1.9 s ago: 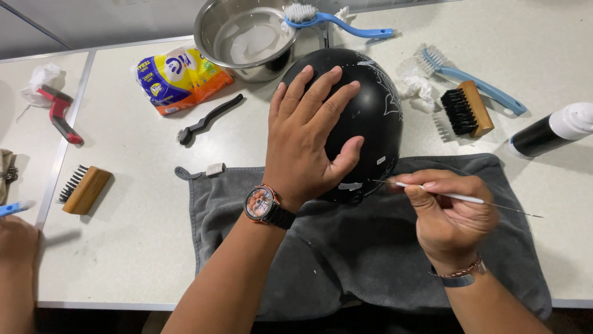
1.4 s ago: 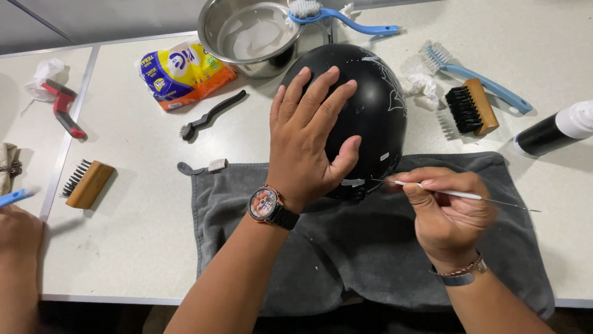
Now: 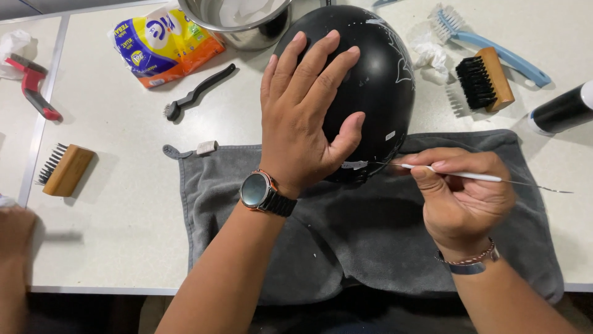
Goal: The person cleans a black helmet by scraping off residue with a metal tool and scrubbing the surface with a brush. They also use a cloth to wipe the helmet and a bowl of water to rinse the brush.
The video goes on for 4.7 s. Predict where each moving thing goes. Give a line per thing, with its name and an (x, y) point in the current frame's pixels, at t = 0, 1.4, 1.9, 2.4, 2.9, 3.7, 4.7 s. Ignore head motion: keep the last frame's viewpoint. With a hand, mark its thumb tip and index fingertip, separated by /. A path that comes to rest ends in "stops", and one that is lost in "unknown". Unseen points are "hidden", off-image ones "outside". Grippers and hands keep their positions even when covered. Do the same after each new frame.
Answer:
white-handled metal pick: (468, 175) (467, 142) (467, 163) (473, 161) (458, 158) (449, 155) (446, 159)
left hand: (361, 115)/(355, 55) (313, 198)/(286, 138) (311, 208)/(285, 152) (325, 244)/(327, 197) (317, 266)/(312, 210) (307, 270)/(311, 227) (300, 262)/(299, 227)
right hand: (413, 165)/(438, 169) (448, 138)/(450, 140) (414, 161)/(436, 160) (428, 160)/(442, 161) (419, 162)/(427, 162) (411, 160)/(421, 157) (403, 166)/(412, 165)

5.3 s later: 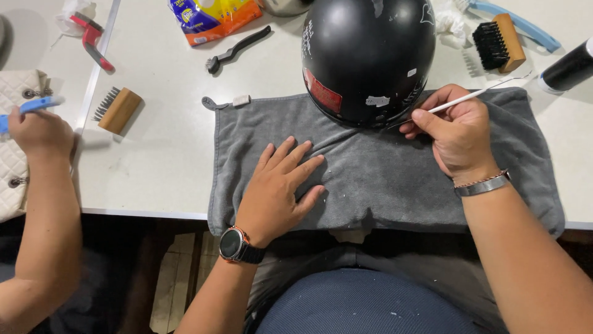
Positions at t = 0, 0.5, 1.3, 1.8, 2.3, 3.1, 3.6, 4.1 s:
white-handled metal pick: (452, 103) (449, 104) (442, 110) (440, 110) (438, 112) (429, 116) (432, 116) (494, 101)
right hand: (413, 111)/(423, 111) (411, 114)/(421, 113) (401, 119)/(413, 122) (399, 122)/(410, 122) (397, 123)/(410, 124) (397, 123)/(405, 128) (396, 122)/(408, 130) (458, 96)/(467, 93)

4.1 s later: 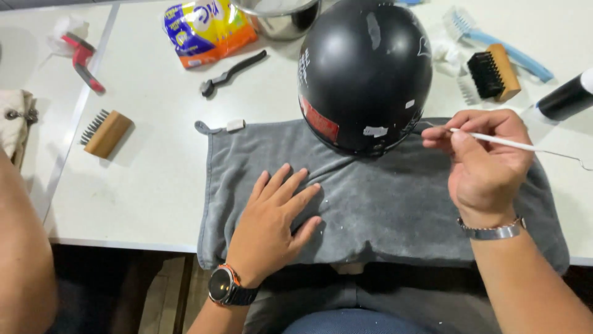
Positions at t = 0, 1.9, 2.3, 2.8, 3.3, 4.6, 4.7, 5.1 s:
white-handled metal pick: (491, 139) (422, 152) stops
black and white foam pump bottle: (570, 97) (570, 97) (548, 114) (407, 167) outside outside stops
bright blue brush with white bristles: (408, 2) (408, 2) (408, 2) (408, 2) (408, 2) outside (416, 64) (474, 165)
left hand: (318, 220)/(318, 187) (215, 191)/(223, 178) (351, 80)/(359, 27) (351, 67)/(365, 19) (348, 63)/(360, 15) (348, 61)/(353, 28) (346, 62)/(359, 15) (348, 60)/(360, 16)
right hand: (455, 131)/(464, 130) outside (535, 102)/outside (393, 174)/(393, 135) (586, 84)/outside outside/(398, 4) (410, 79)/(397, 100) (451, 177)/(448, 174)

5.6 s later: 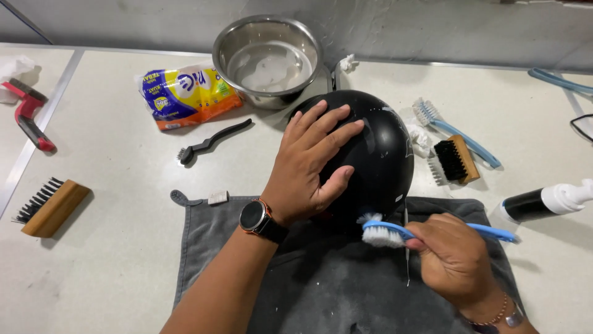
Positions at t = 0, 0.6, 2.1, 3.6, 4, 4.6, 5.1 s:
bright blue brush with white bristles: (426, 236) (423, 238) (442, 224) (429, 237) (424, 235) (427, 238) (432, 232)
right hand: (412, 229)/(404, 241) (404, 232)/(397, 242) (442, 220)/(426, 226) (413, 229)/(403, 244) (408, 228)/(399, 239) (410, 229)/(402, 241) (440, 245)/(416, 231)

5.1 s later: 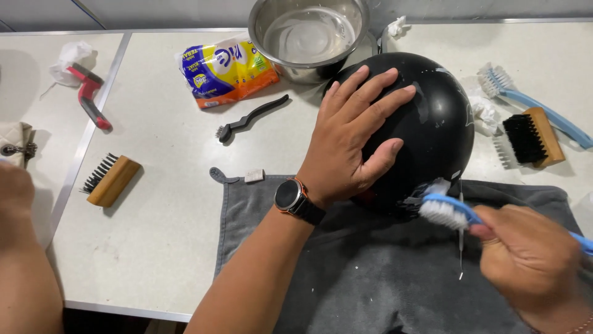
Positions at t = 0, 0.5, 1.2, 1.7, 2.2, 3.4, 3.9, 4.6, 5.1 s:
bright blue brush with white bristles: (496, 223) (513, 224) (516, 214) (532, 166) (521, 174) stops
small black detail brush: (252, 117) (252, 117) (252, 117) (252, 117) (252, 117) (482, 234) (472, 216) (469, 218) (465, 217)
right hand: (501, 239)/(472, 221) (482, 217)/(473, 219) (484, 209)/(479, 198) (520, 179)/(521, 157) (329, 190)/(314, 166) (472, 247)/(486, 228) (508, 217)/(479, 215) (515, 225)/(480, 228) (502, 216)/(475, 233)

